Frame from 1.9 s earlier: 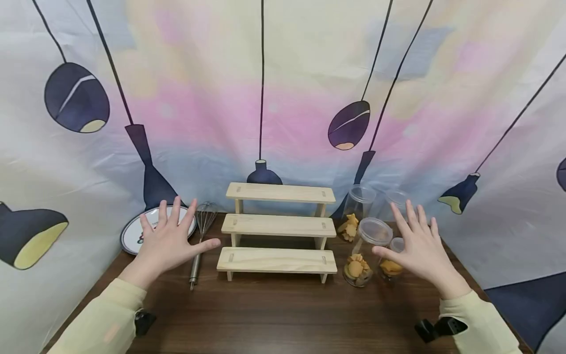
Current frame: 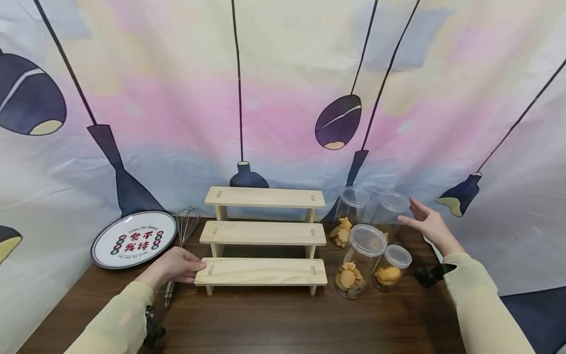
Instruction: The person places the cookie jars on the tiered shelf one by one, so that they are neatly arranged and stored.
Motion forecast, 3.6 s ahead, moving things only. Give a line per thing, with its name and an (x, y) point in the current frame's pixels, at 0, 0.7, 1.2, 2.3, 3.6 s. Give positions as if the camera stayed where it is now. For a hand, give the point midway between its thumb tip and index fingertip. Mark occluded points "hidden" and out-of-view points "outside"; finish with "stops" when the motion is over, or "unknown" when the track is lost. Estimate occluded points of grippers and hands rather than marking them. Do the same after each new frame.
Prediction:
tall clear jar with ring cookie: (387, 216) (387, 215) (394, 217) (400, 188) (331, 157)
right hand: (400, 207) (396, 203) (405, 203) (420, 164) (349, 129)

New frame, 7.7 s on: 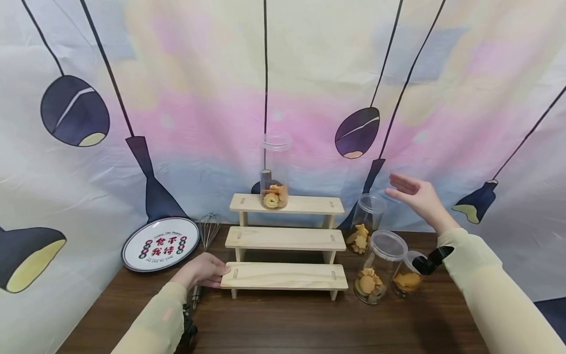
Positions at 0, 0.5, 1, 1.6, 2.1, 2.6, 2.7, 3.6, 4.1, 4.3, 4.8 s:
tall clear jar with shaped cookies: (364, 224) (364, 224) (364, 224) (364, 224) (365, 224) (365, 223) (365, 223) (371, 216) (381, 207) (386, 203) (388, 192)
right hand: (385, 181) (387, 195) (384, 198) (377, 202) (375, 204) (374, 204) (374, 205) (383, 195) unknown

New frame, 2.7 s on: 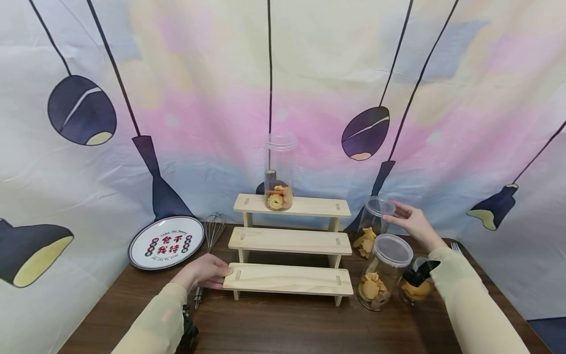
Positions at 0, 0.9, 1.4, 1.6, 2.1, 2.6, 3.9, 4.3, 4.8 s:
tall clear jar with shaped cookies: (372, 227) (378, 219) (390, 210) (395, 206) (396, 195) (384, 183) (329, 178) (323, 178) (323, 177)
right hand: (383, 208) (391, 198) unknown

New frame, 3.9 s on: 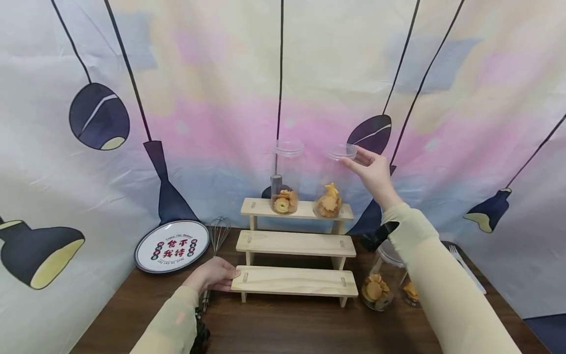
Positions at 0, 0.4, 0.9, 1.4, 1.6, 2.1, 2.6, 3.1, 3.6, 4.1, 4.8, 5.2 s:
tall clear jar with flower cookie: (385, 276) (385, 276) (385, 276) (385, 276) (385, 276) (385, 276) (385, 276) (385, 276) (386, 271) (387, 271) (398, 251) (400, 236)
right hand: (341, 152) (335, 152) (339, 151) (366, 171) (374, 181) (391, 210) (396, 235) (396, 245) (394, 249) (395, 249) (412, 227) (413, 209)

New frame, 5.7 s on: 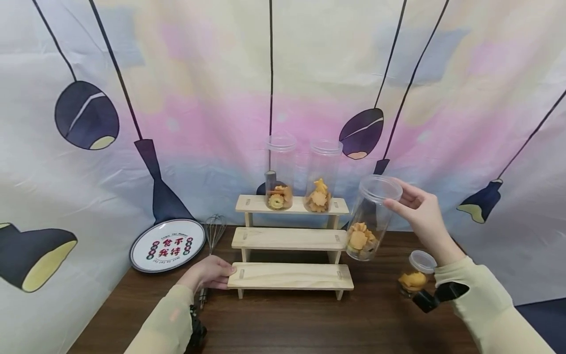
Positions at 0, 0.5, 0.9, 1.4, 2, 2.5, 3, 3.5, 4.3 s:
tall clear jar with flower cookie: (371, 218) (345, 212) (323, 211) (299, 208) (278, 209) stops
right hand: (383, 189) (354, 183) (329, 181) (301, 179) (275, 180) (274, 181) (276, 180) (288, 181) (346, 218)

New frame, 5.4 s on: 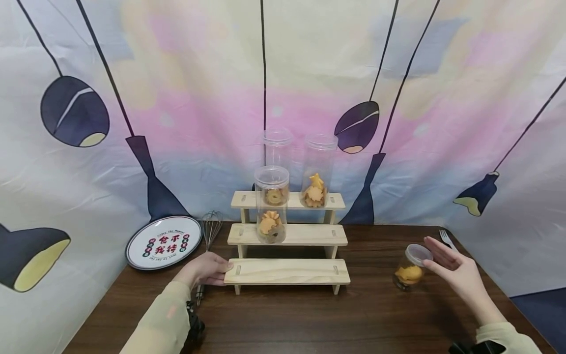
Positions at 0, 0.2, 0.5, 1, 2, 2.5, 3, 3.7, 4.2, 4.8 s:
small clear cookie jar: (412, 267) (412, 267) (413, 267) (414, 268) (404, 249) (378, 231) (343, 223) (316, 218) stops
right hand: (421, 250) (422, 254) (421, 255) (413, 253) (407, 236) (382, 216) (344, 209) (316, 204) stops

